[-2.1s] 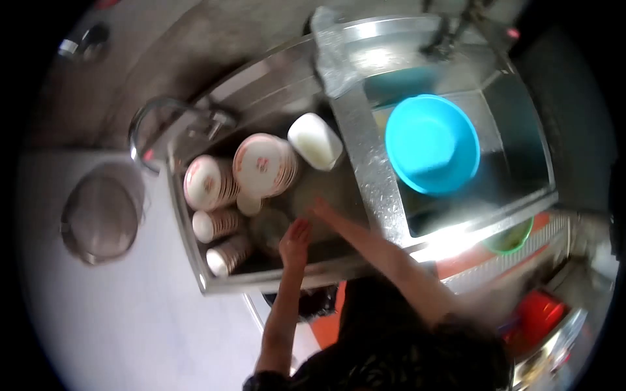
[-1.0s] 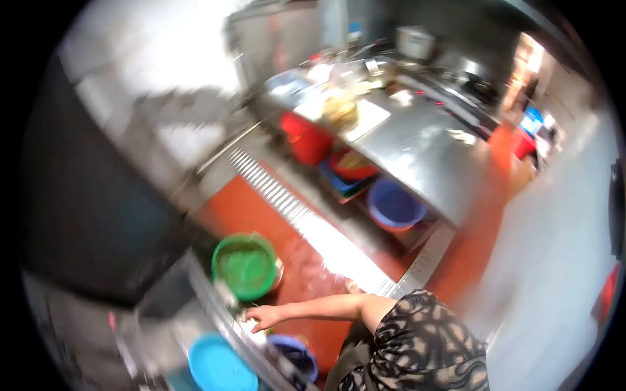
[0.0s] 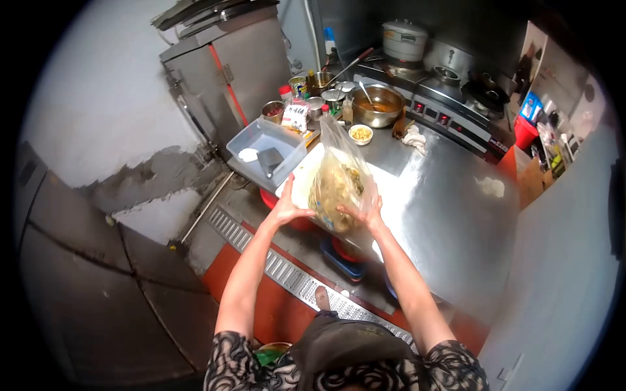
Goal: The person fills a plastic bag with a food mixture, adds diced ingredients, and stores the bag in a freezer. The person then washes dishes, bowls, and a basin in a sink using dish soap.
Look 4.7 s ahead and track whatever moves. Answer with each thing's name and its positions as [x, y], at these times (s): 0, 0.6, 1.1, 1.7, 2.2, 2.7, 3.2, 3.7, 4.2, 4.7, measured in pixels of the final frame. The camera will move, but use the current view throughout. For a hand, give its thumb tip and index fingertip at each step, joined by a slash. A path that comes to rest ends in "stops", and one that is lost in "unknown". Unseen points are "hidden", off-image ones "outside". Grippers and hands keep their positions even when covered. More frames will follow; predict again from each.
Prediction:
clear plastic bag of food mixture: [337, 191] [347, 189] [352, 194] [354, 199] [359, 196] [352, 195] [356, 186] [357, 188] [354, 183] [350, 193]
small white bowl: [360, 134] [360, 134] [360, 134] [360, 134] [360, 134] [360, 134] [361, 135] [356, 145] [366, 132] [341, 146]
left hand: [314, 216]/[290, 175] [330, 152]/[334, 151] [326, 173]/[330, 169] [332, 171]/[330, 140] [367, 186]/[358, 166] [356, 190]/[355, 174] [341, 161]/[340, 159] [327, 178]/[336, 159] [325, 181]/[335, 155] [329, 167]/[335, 140]
right hand: [342, 206]/[367, 178] [372, 166]/[368, 166] [364, 184]/[362, 182] [354, 183]/[355, 178] [334, 178]/[345, 165] [361, 176]/[357, 169] [365, 140]/[366, 144] [368, 151]/[364, 148] [380, 135]/[373, 131] [355, 147]/[347, 126]

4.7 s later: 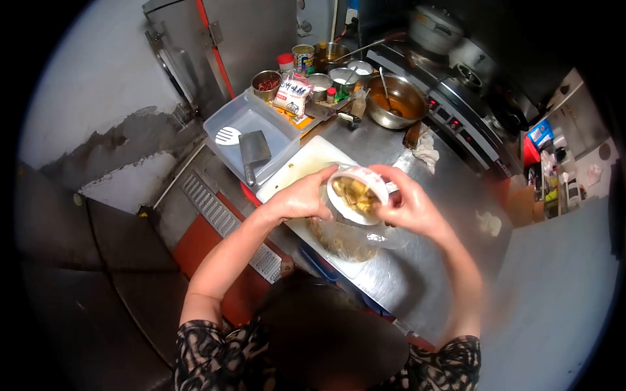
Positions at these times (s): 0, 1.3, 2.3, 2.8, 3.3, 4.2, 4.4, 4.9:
clear plastic bag of food mixture: [350, 233] [352, 220] [358, 212] [350, 220] [352, 224] stops
small white bowl: [356, 195] [388, 154] stops
left hand: [336, 220]/[347, 173] [333, 234]/[331, 185] [357, 237]/[360, 216] [360, 208]/[365, 203] [360, 222]/[368, 214] [353, 220]/[355, 210] [355, 220]/[356, 215] [353, 231]/[356, 222]
right hand: [377, 208]/[372, 168] [394, 228]/[401, 195] [358, 209]/[362, 198] [337, 281]/[318, 266] [374, 227]/[375, 224] [373, 232]/[373, 227] [346, 244]/[341, 250] [338, 191]/[326, 188]

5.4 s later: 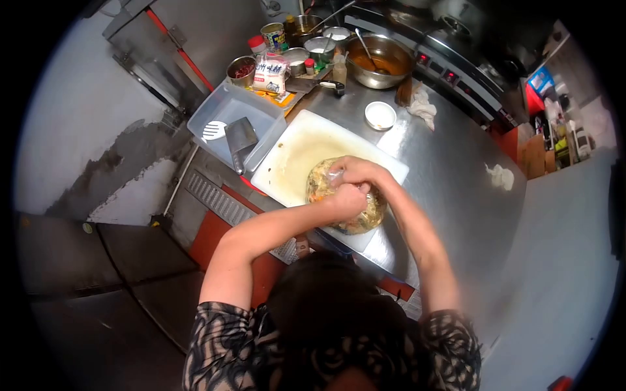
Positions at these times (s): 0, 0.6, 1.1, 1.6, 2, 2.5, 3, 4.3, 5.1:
steel cleaver with metal handle: [240, 138] [240, 138] [240, 138] [240, 138] [240, 138] [240, 138] [240, 138] [231, 135] [343, 111]
left hand: [351, 205]/[354, 198] [343, 184]/[351, 181] [344, 186]/[350, 184] [347, 193]/[351, 189] [349, 190]/[351, 188] [347, 190]/[348, 187] [354, 191]/[349, 189] [230, 164]/[235, 164] [320, 86]/[326, 78]
right hand: [334, 171]/[333, 163] [360, 196]/[361, 190] [348, 195]/[355, 191] [348, 196]/[355, 193] [352, 194]/[353, 193] [353, 196]/[356, 191] [358, 194]/[361, 185] [265, 136]/[266, 148] [344, 166]/[350, 165]

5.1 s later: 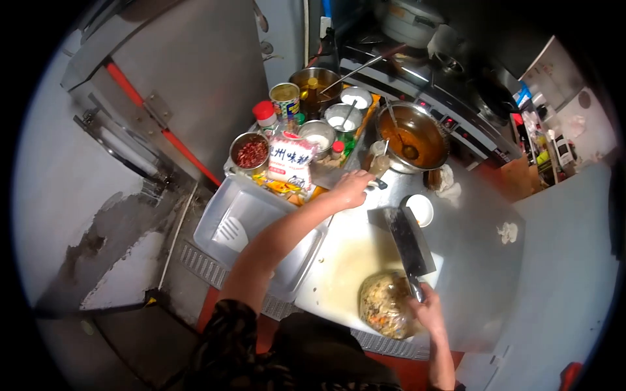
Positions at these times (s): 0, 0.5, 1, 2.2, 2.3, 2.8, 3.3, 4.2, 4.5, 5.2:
clear plastic bag of food mixture: [389, 304] [389, 304] [389, 304] [383, 301] [379, 305] [373, 316] [254, 344] [183, 317] [173, 345] [194, 360]
steel cleaver with metal handle: [411, 244] [375, 211] [351, 191] [344, 201] stops
cleaver with black handle: [333, 177] [334, 179] [334, 166] [340, 189] stops
stainless steel freezer door: [85, 385] [85, 385] [85, 385] [85, 385] [85, 385] [85, 385] outside [152, 285] stops
left hand: [365, 192]/[371, 180] [354, 172]/[359, 161] [344, 164]/[351, 152] [349, 319]/[350, 306] [332, 339]/[331, 329] [188, 376]/[182, 380] [167, 380]/[162, 381] [199, 339]/[196, 340] [240, 346]/[236, 343] [238, 341]/[237, 339]
right hand: [410, 299]/[413, 292] [403, 258]/[402, 242] [377, 216]/[372, 206] [390, 318]/[400, 297] [390, 319]/[394, 303] [366, 325]/[365, 321] [252, 344]/[255, 340] [181, 322]/[181, 321] [175, 354]/[174, 354] [197, 368]/[198, 370]

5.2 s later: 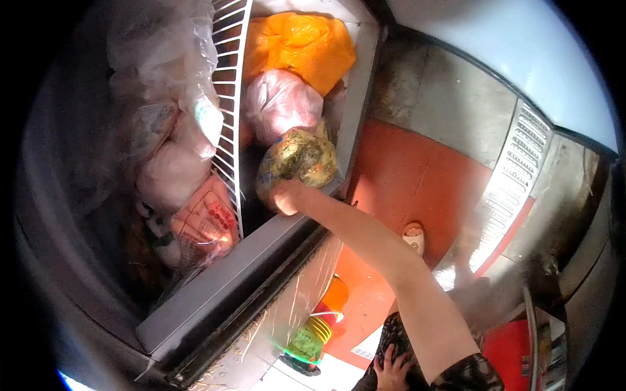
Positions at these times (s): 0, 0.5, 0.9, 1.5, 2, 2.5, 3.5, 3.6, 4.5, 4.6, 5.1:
small white bowl: outside outside outside outside outside outside outside outside [260, 388] [254, 376] [269, 358]
left hand: [411, 375]/[412, 356] [399, 368]/[405, 355] outside/[420, 383] unknown
right hand: [284, 202]/[278, 196] [410, 212]/[412, 191] unknown

